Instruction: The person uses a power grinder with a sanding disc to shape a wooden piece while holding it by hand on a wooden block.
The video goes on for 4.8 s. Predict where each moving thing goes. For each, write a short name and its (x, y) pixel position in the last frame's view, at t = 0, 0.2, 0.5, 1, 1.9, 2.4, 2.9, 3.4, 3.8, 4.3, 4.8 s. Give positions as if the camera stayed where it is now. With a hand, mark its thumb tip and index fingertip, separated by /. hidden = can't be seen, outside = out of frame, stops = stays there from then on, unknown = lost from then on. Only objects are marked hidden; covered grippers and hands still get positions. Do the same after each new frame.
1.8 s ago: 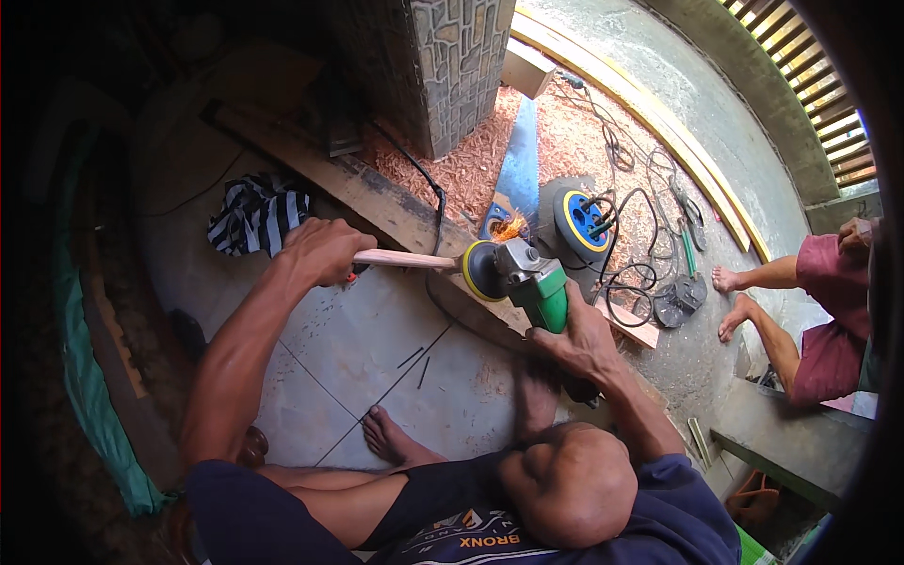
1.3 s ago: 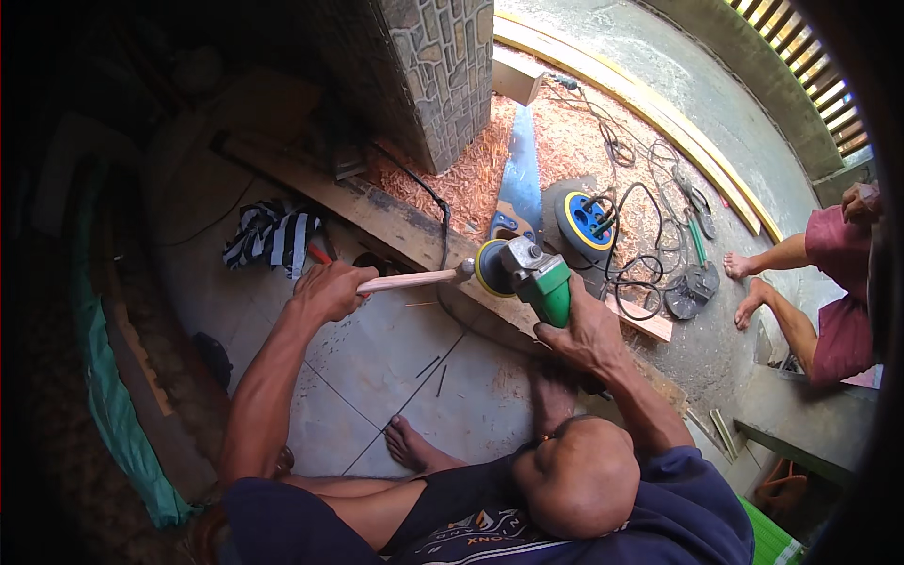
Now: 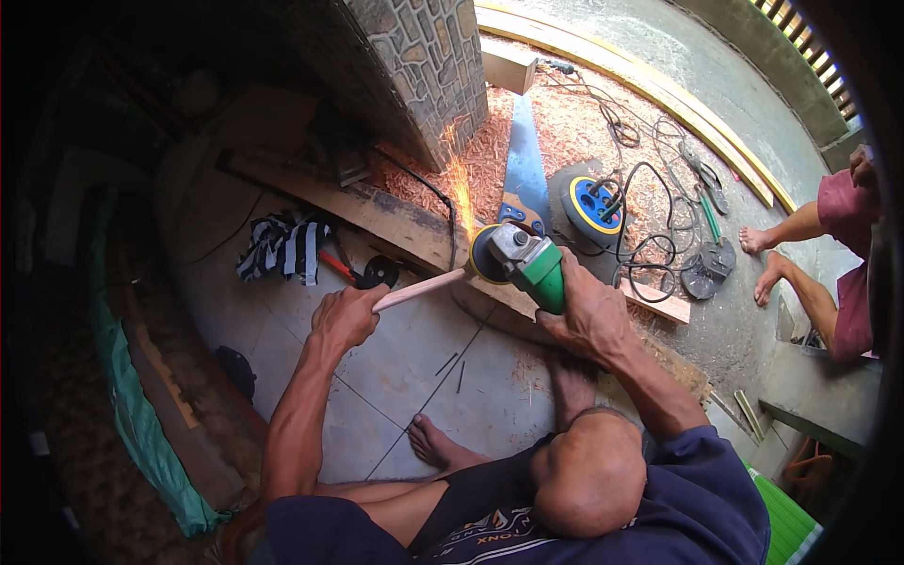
green angle grinder with yellow sanding disc: (535, 267) (537, 265) (543, 257) (581, 256) (536, 280) (544, 263) (605, 264) (652, 234) (573, 258) (533, 310) (533, 322)
hammer with wooden handle: (421, 288) (423, 289) (425, 291) (428, 297) (461, 314) (462, 314) (473, 309) (472, 326) (471, 316) (471, 327) (471, 330)
left hand: (372, 317)/(379, 301) (373, 317)/(381, 300) (372, 315)/(379, 303) (395, 349)/(401, 339) (431, 363)/(438, 356) (432, 363)/(437, 354) (471, 323)/(461, 309) (607, 371)/(634, 338) (469, 338)/(446, 323) (474, 347)/(457, 342) (473, 346)/(458, 342)
right hand: (543, 313)/(563, 247) (542, 314)/(563, 248) (549, 306)/(574, 241) (576, 301)/(600, 253) (540, 325)/(564, 258) (547, 311)/(568, 250) (592, 302)/(602, 272) (646, 252)/(622, 255) (575, 308)/(594, 247) (554, 351)/(558, 291) (554, 361)/(558, 297)

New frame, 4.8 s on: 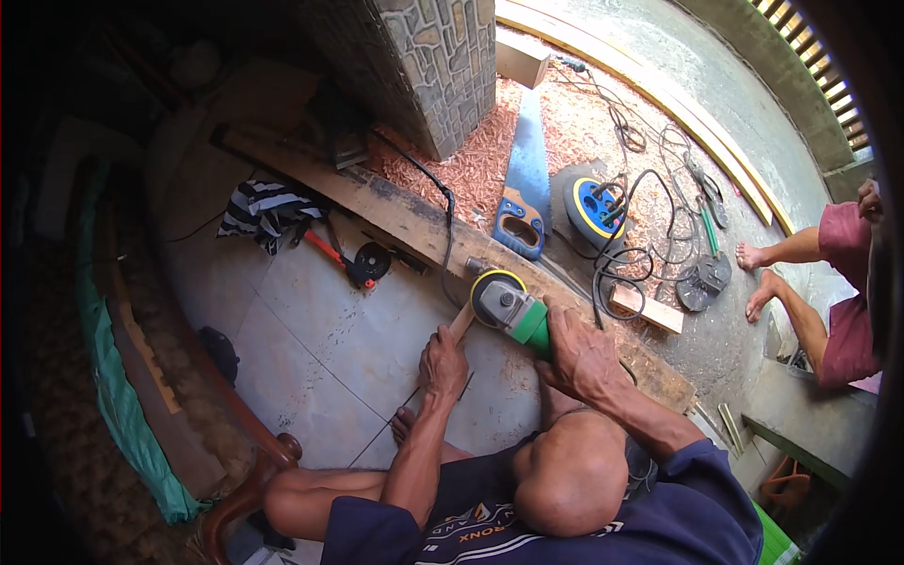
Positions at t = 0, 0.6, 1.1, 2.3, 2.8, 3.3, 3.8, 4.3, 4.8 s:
green angle grinder with yellow sanding disc: (525, 321) (521, 325) (533, 291) (541, 285) (568, 266) (580, 280) stops
hammer with wooden handle: (460, 323) (459, 323) (466, 310) (468, 308) (468, 308) (466, 300) stops
left hand: (460, 339)/(446, 334) (458, 337)/(445, 331) (461, 339)/(444, 334) (460, 321)/(462, 339) (456, 321)/(453, 332) (444, 301)/(440, 328) (455, 295)/(447, 324) stops
right hand: (544, 361)/(553, 297) (540, 365)/(549, 302) (543, 343)/(562, 279) (552, 341)/(562, 273) (569, 312)/(589, 268) (582, 312)/(578, 301) (584, 313)/(580, 300) (589, 322)/(586, 305) (588, 320)/(587, 303)

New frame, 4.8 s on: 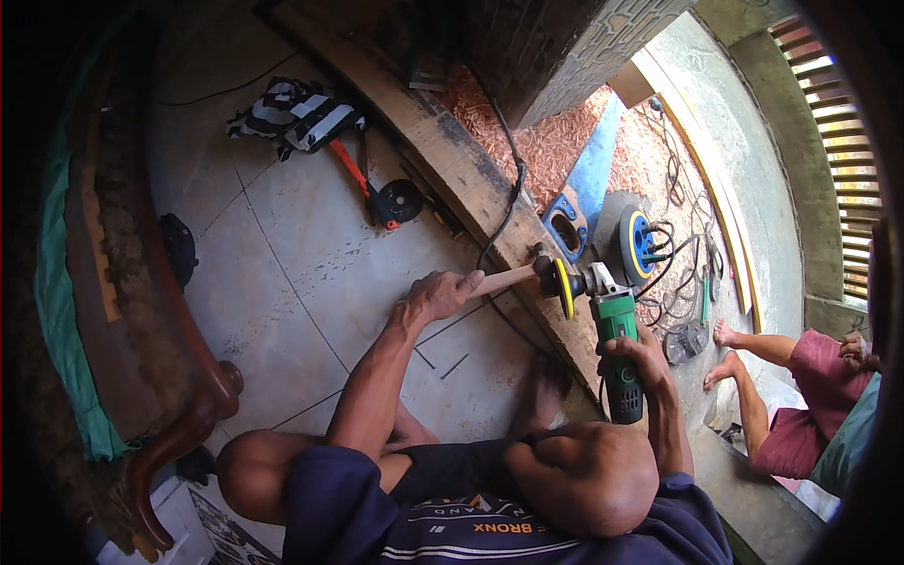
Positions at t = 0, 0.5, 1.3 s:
green angle grinder with yellow sanding disc: (613, 314) (626, 309) (624, 283)
right hand: (613, 347)/(608, 329) (626, 342)/(621, 320) (613, 317)/(627, 283)

